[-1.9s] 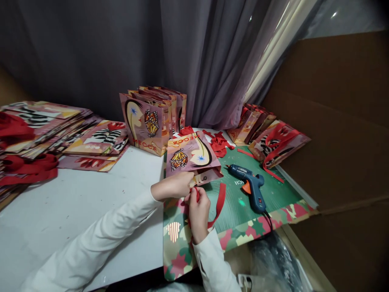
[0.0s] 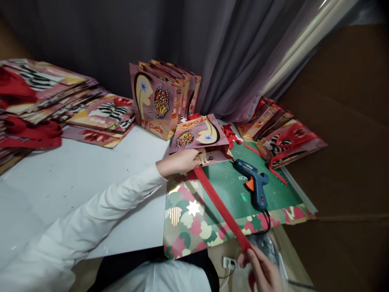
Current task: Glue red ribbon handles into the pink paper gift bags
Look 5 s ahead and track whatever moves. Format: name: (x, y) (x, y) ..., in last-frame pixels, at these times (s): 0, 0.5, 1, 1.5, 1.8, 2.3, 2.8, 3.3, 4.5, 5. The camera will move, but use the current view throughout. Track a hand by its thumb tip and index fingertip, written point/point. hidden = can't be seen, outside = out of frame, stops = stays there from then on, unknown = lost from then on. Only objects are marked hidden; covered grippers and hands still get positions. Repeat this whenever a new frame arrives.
pink butterfly paper gift bag: (199, 138) (198, 138) (198, 141) (197, 141) (197, 140) (198, 140) (199, 140) (198, 141) (195, 148) (195, 153)
red ribbon handle: (224, 211) (249, 208) (199, 196) (193, 197) (193, 198) (193, 198) (193, 198) (192, 199) (194, 207) (199, 208)
left hand: (199, 161)/(200, 160) (199, 162)/(201, 160) (199, 165)/(199, 165) (201, 169)/(202, 164) (201, 168)/(203, 161) (201, 167)/(204, 158) (201, 168)/(204, 158) (202, 168)/(205, 158) (187, 174)/(192, 175) (182, 191)/(195, 189)
right hand: (247, 253)/(239, 259) (316, 239)/(302, 234) (210, 168)/(208, 171) (207, 175)/(206, 181) (206, 176)/(205, 182) (207, 176)/(206, 182) (207, 175)/(206, 182) (208, 172)/(207, 179) stops

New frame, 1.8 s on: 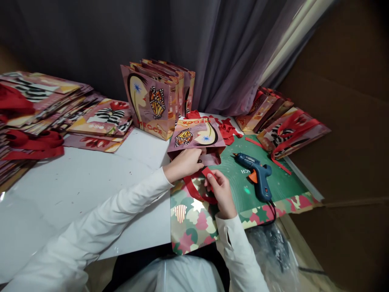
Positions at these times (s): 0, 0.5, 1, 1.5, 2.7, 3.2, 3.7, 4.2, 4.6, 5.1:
pink butterfly paper gift bag: (196, 137) (197, 137) (198, 136) (197, 138) (195, 145) (195, 150) (198, 149) (203, 150) (201, 146) (201, 148)
red ribbon handle: (197, 194) (197, 195) (197, 194) (195, 195) (199, 203) (203, 203) (205, 204) (191, 196) (195, 197) (205, 217)
left hand: (202, 164)/(204, 157) (202, 164)/(204, 155) (203, 164)/(204, 154) (203, 165)/(205, 154) (189, 172)/(193, 172) (185, 189)/(198, 185) (180, 184)/(197, 179) (187, 175)/(189, 174) (187, 170)/(188, 171) (188, 172)/(192, 171)
right hand: (207, 172)/(207, 178) (209, 172)/(208, 177) (208, 171)/(208, 177) (209, 168)/(209, 175) (211, 168)/(211, 175) (211, 169)/(209, 177) (213, 167)/(212, 173) (192, 213)/(187, 200) (200, 216)/(192, 212) (207, 179)/(201, 168)

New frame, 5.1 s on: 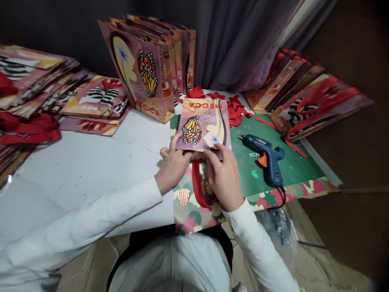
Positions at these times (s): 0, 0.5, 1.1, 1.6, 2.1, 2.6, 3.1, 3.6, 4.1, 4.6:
red ribbon handle: (200, 195) (200, 195) (200, 195) (219, 176) (210, 202) stops
blue hot glue gun: (267, 153) (267, 153) (267, 153) (267, 153) (267, 153) (267, 154) (293, 164) (257, 163) (226, 162) (221, 160)
left hand: (190, 155)/(194, 154) (192, 167)/(203, 165) (188, 174)/(199, 170) (187, 173)/(200, 170) (186, 172)/(202, 169) (186, 171)/(201, 168) (185, 171)/(201, 167) (186, 171)/(200, 169) (184, 171)/(202, 169) (185, 175)/(204, 166)
right hand: (210, 163)/(204, 151) (213, 151)/(211, 154) (224, 159)/(222, 158) (195, 195)/(190, 181) (219, 189)/(212, 180) (265, 165)/(271, 167) (287, 193)/(281, 191) unknown

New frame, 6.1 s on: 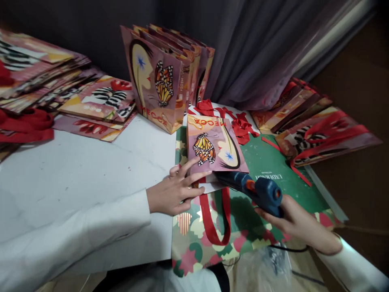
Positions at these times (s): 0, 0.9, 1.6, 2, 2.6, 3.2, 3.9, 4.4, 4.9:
blue hot glue gun: (254, 189) (244, 192) (269, 212) (260, 196) (241, 185) (242, 184) (252, 188) (255, 188) (257, 189)
right hand: (257, 209)/(266, 214) (258, 209)/(261, 211) (275, 240)/(277, 234) (259, 218)/(254, 198) (241, 205)/(235, 195) (244, 204)/(241, 198) (256, 209)/(252, 201) unknown

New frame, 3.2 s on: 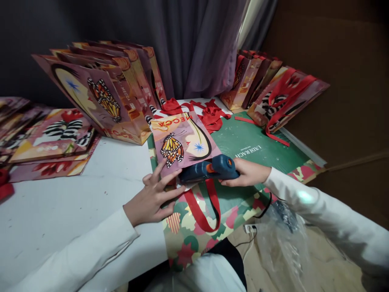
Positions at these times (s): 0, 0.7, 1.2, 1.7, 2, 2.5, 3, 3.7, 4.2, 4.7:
pink butterfly paper gift bag: (184, 144) (185, 144) (182, 146) (178, 147) (176, 148) (175, 148) (177, 147) (181, 147) stops
blue hot glue gun: (211, 170) (221, 169) (223, 169) (224, 169) (223, 169) (216, 177) (239, 178) (219, 175) (224, 174) (283, 161)
left hand: (172, 198)/(186, 189) (173, 201)/(186, 189) (174, 203)/(186, 192) (177, 204)/(185, 193) (177, 203)/(189, 190) (179, 204)/(189, 190) (178, 203)/(188, 191) (177, 201)/(189, 189) (178, 202)/(188, 190) (177, 195)/(187, 184)
right hand: (222, 186)/(221, 182) (230, 187)/(230, 181) unknown

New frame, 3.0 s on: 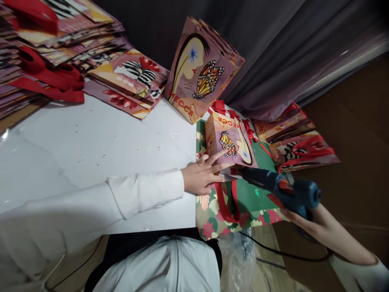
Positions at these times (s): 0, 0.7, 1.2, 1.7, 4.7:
blue hot glue gun: (283, 190) (256, 181) (264, 183) (286, 195) (264, 180)
left hand: (210, 186)/(222, 181) (209, 184)/(223, 179) (210, 185)/(222, 180) (213, 179)/(223, 175) (216, 159)/(215, 158)
right hand: (284, 209)/(289, 205) (262, 197)/(265, 199) (273, 197)/(278, 201) (290, 202)/(291, 206) unknown

